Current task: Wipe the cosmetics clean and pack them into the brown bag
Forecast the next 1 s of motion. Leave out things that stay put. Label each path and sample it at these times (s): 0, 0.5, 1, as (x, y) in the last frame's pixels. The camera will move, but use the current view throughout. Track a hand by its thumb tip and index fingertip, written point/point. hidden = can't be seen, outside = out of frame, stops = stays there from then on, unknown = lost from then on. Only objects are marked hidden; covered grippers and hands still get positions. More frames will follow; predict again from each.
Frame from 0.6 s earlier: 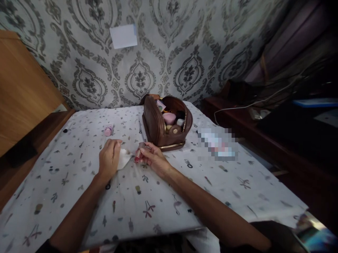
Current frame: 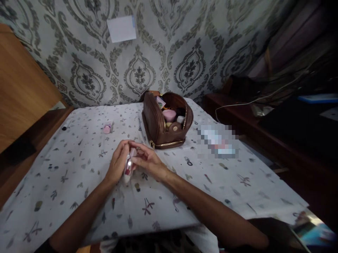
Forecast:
white wet wipe: (127, 176) (124, 162) hidden
small shiny cosmetic compact: (129, 164) (130, 153) (136, 154)
left hand: (127, 144)/(133, 144) (127, 144)/(127, 143) (133, 155)/(141, 143)
right hand: (131, 160)/(128, 144) (132, 154)/(138, 154) (133, 156)/(134, 153)

